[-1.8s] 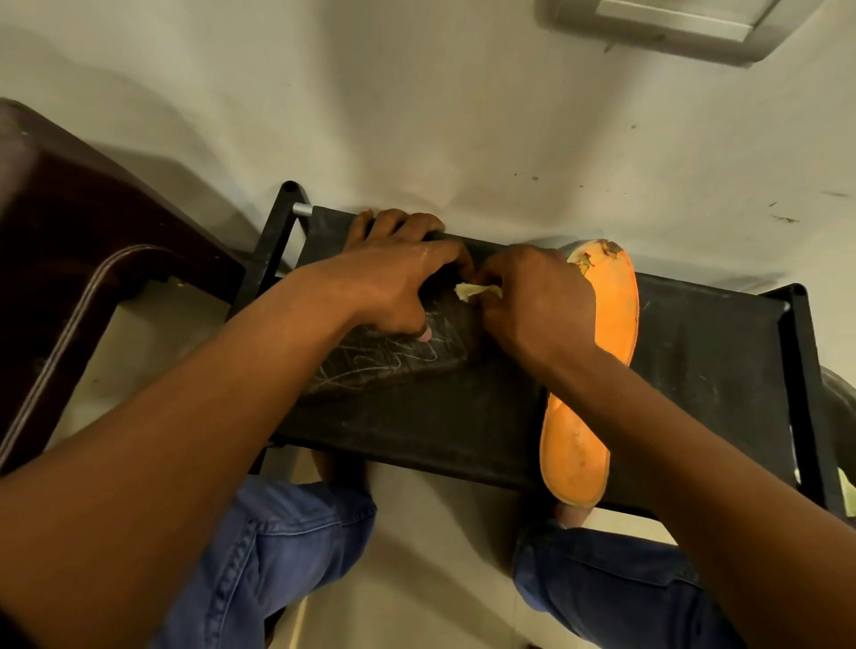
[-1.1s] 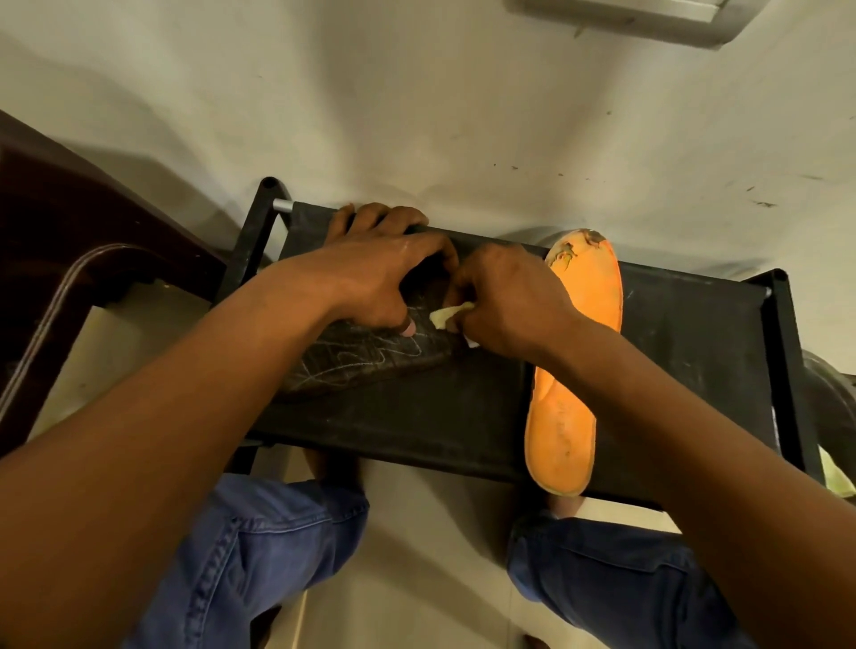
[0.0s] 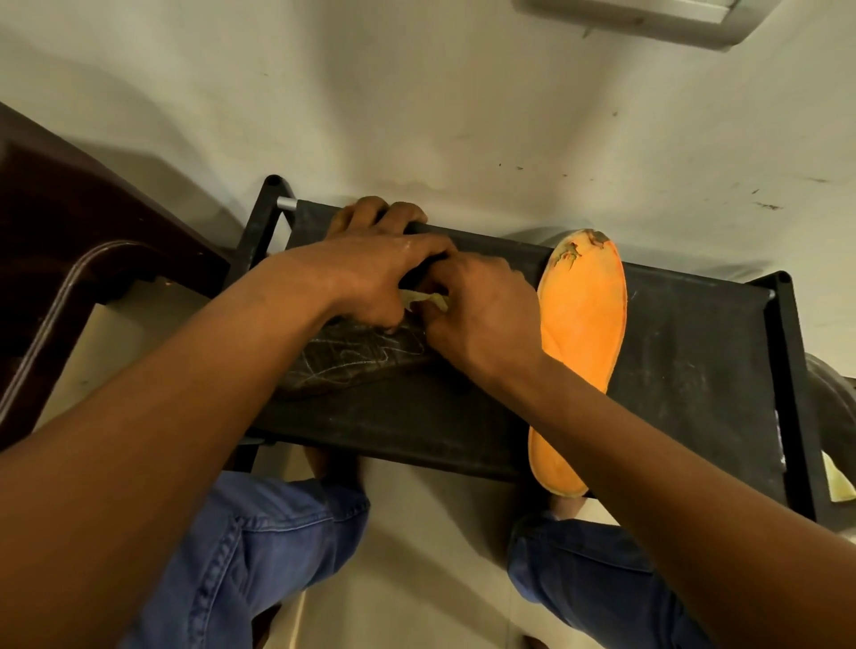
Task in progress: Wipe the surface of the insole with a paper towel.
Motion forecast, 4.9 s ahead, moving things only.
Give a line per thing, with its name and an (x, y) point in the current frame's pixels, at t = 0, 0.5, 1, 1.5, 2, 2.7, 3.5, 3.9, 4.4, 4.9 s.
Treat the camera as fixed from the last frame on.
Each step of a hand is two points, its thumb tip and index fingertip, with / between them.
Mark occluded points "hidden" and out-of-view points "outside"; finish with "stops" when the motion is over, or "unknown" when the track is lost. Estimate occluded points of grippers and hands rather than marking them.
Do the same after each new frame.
dark insole with orange underside: (412, 327) (407, 332) (409, 336) (415, 334) (430, 322) (424, 324) (417, 317) stops
small crumpled paper towel: (424, 300) (420, 324) (437, 332) (435, 306) (451, 288) (436, 308) (428, 288) (438, 317) (395, 300) (403, 295)
left hand: (392, 317)/(454, 244) (388, 320)/(454, 253) (394, 335)/(452, 237) (414, 370)/(407, 280) (425, 368)/(425, 273) (408, 357)/(414, 281) (405, 356)/(411, 273) (394, 340)/(392, 281) (391, 337)/(357, 276) (392, 335)/(361, 279)
right hand: (423, 300)/(418, 278) (422, 324)/(421, 304) (430, 327)/(432, 314) (429, 302)/(434, 290) (452, 286)/(450, 275) (433, 305)/(434, 293) (426, 284)/(426, 283) (434, 316)/(435, 297) (396, 299)/(394, 293) (404, 293)/(403, 280)

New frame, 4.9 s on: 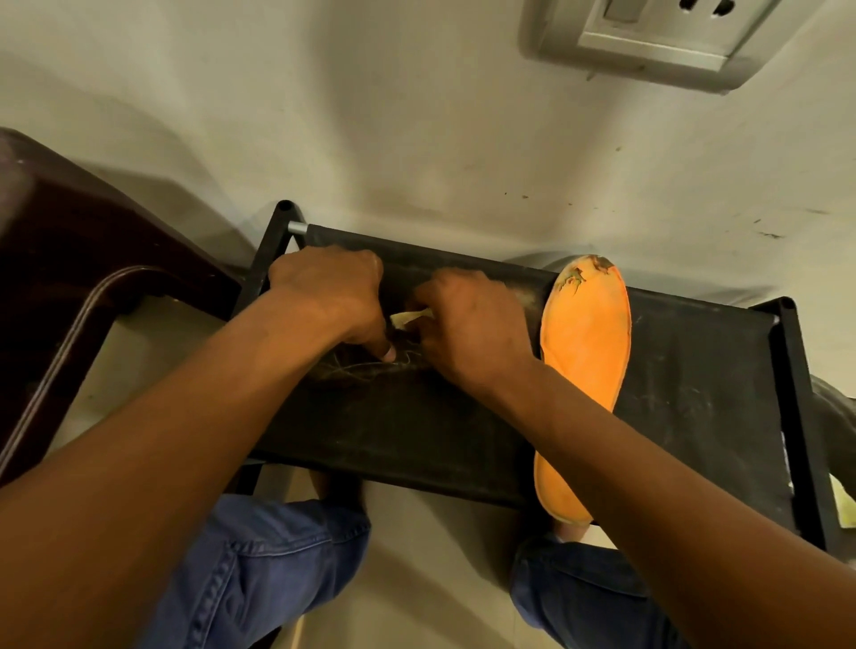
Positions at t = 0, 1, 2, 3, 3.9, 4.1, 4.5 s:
small crumpled paper towel: (411, 318) (428, 313) (437, 329) (440, 332) (431, 353) (418, 322) (413, 342)
left hand: (400, 358)/(370, 303) (401, 357)/(364, 306) (402, 358)/(379, 318) (408, 359)/(392, 315) (405, 363)/(383, 313) (405, 360)/(385, 303) (398, 356)/(373, 301)
right hand: (413, 316)/(411, 303) (428, 306)/(432, 285) (434, 329)/(430, 311) (439, 333)/(441, 314) (427, 348)/(430, 329) (422, 318)/(424, 303) (414, 335)/(420, 318)

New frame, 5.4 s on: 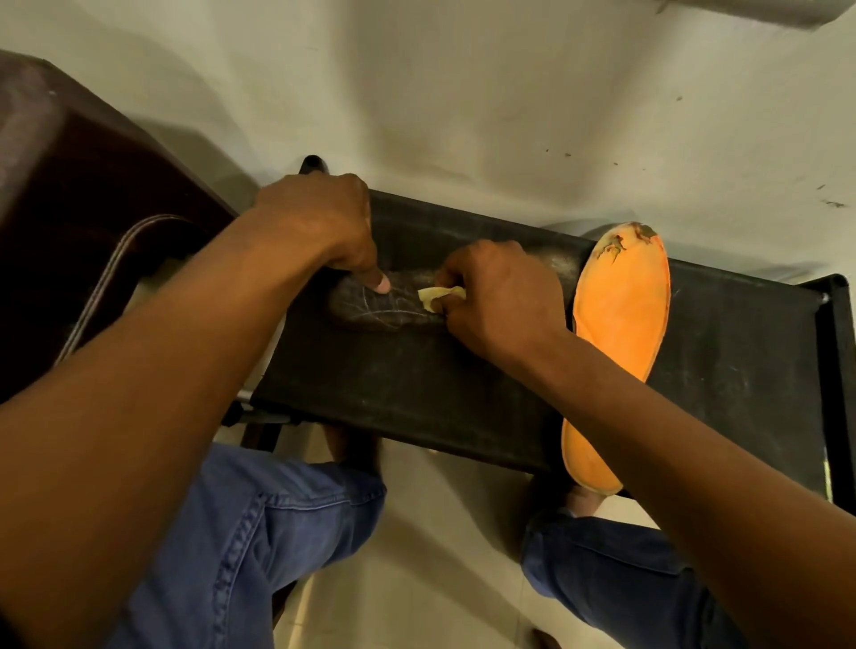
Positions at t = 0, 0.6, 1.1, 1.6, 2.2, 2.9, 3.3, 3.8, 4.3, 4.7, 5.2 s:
small crumpled paper towel: (439, 297) (452, 278) (448, 279) (434, 283) (439, 296) (445, 307) (403, 295) (389, 283) (421, 284) (443, 288) (387, 286)
left hand: (396, 294)/(357, 244) (400, 293)/(380, 256) (404, 292)/(384, 255) (400, 283)/(382, 249) (406, 289)/(383, 252) (400, 289)/(381, 245) (388, 265)/(388, 235) (369, 275)/(365, 240) (381, 285)/(372, 249) (387, 284)/(374, 261) (370, 275)/(362, 255)
right hand: (433, 294)/(440, 277) (452, 275)/(457, 262) (440, 281)/(453, 274) (430, 292)/(443, 278) (438, 293)/(451, 272) (447, 300)/(450, 276) (405, 296)/(416, 276) (380, 287)/(399, 270) (418, 288)/(427, 274) (446, 284)/(453, 259) (381, 292)/(395, 276)

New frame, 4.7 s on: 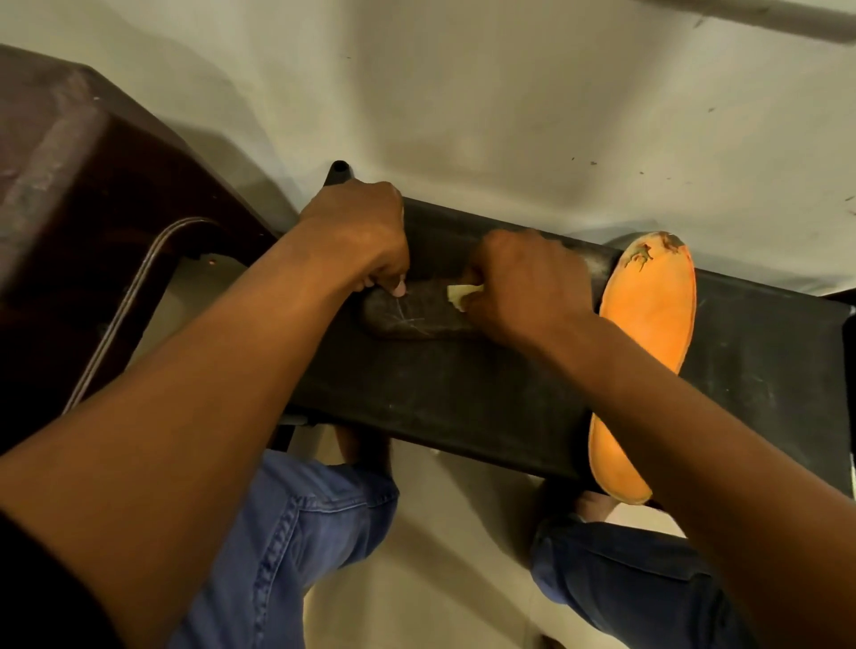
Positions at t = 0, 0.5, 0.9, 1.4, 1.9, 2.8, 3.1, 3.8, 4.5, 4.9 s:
dark insole with orange underside: (481, 300) (477, 296) (479, 298) (480, 299) (492, 322) (508, 375) (514, 366) (483, 323) stops
small crumpled paper towel: (463, 294) (408, 291) (488, 285) (491, 282) (501, 306) (584, 363) (612, 344) (513, 338) (497, 411) (492, 409)
left hand: (406, 289)/(393, 267) (390, 280)/(382, 260) (402, 286)/(386, 269) (403, 285)/(388, 274) (427, 348)/(408, 338) (544, 347)/(511, 281) (529, 304)/(523, 290) (471, 359)/(524, 237) (454, 380)/(508, 254) (454, 380)/(509, 255)
right hand: (466, 290)/(473, 265) (401, 298)/(416, 282) (486, 288)/(504, 264) (487, 281)/(510, 262) (504, 310)/(509, 288) (579, 366)/(586, 349) (596, 347)/(596, 334) (498, 333)/(504, 319) (477, 400)/(483, 396) (472, 399)/(479, 392)

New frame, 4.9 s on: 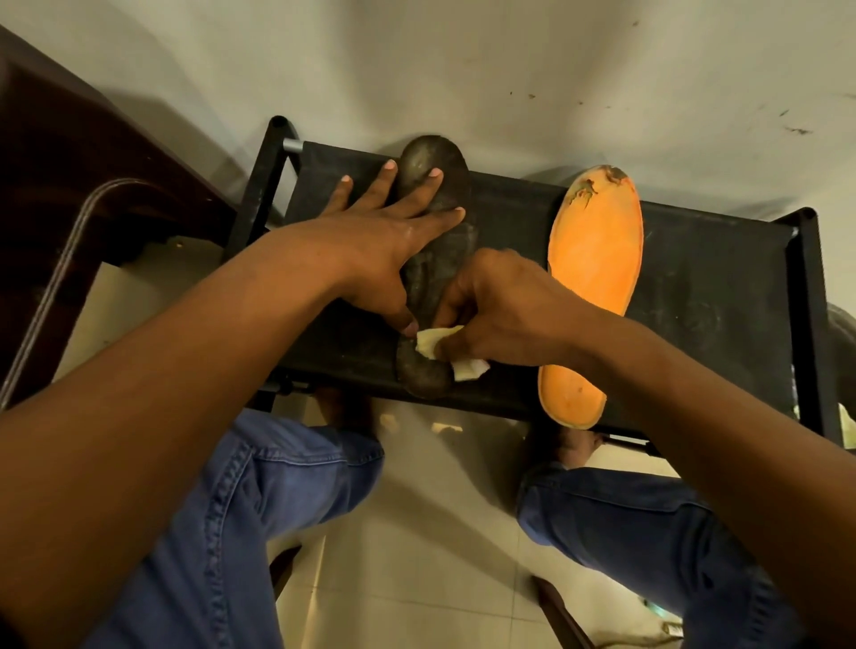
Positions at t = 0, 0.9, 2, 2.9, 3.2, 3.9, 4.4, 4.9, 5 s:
small crumpled paper towel: (448, 351) (409, 343) (433, 344) (459, 354) (463, 369) (460, 348) (465, 333) (463, 317) (461, 332)
left hand: (412, 329)/(459, 201) (396, 269)/(462, 200) (411, 273)/(462, 203) (431, 327)/(461, 207) stops
right hand: (427, 342)/(435, 336) (394, 332)/(406, 322) (425, 336)/(426, 325) (442, 348)/(444, 334) (450, 367)/(449, 355) (444, 341)/(453, 324) (449, 323)/(463, 305) (453, 300)/(469, 281) (448, 323)/(460, 307)

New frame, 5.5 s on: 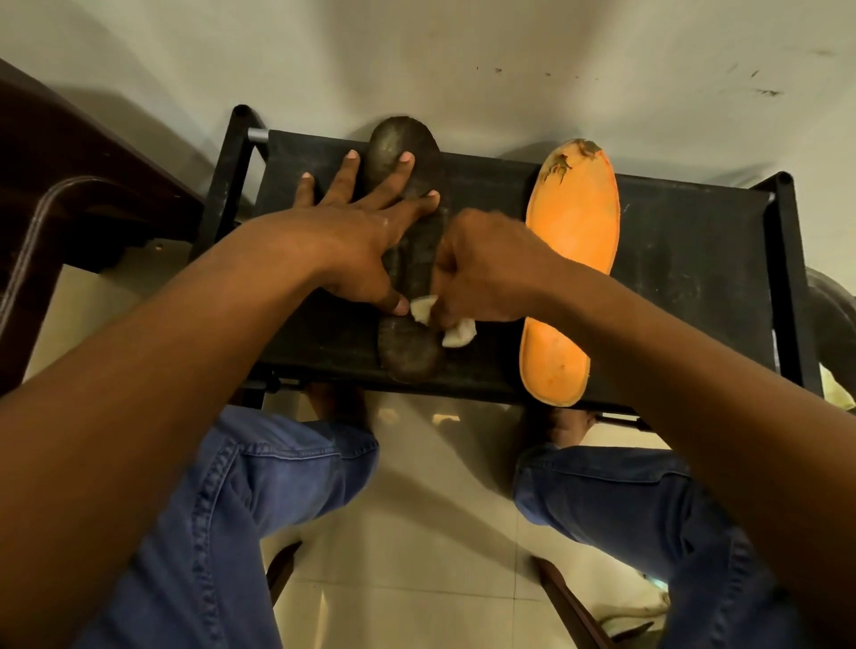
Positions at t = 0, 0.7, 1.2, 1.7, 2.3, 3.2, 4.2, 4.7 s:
small crumpled paper towel: (440, 320) (421, 350) (415, 370) (429, 322) (426, 273) (463, 213) (459, 154) (478, 160)
left hand: (404, 308)/(433, 191) (393, 301)/(432, 190) (384, 295)/(431, 189) (398, 305)/(433, 190) (401, 305)/(432, 186) (360, 179)/(356, 147) (438, 123)/(405, 166) (391, 177)/(391, 167)
right hand: (427, 315)/(444, 298) (409, 347)/(422, 327) (408, 368)/(419, 354) (411, 308)/(439, 283) (419, 263)/(433, 249) (451, 202)/(456, 209) (452, 141)/(448, 152) (474, 147)/(479, 157)

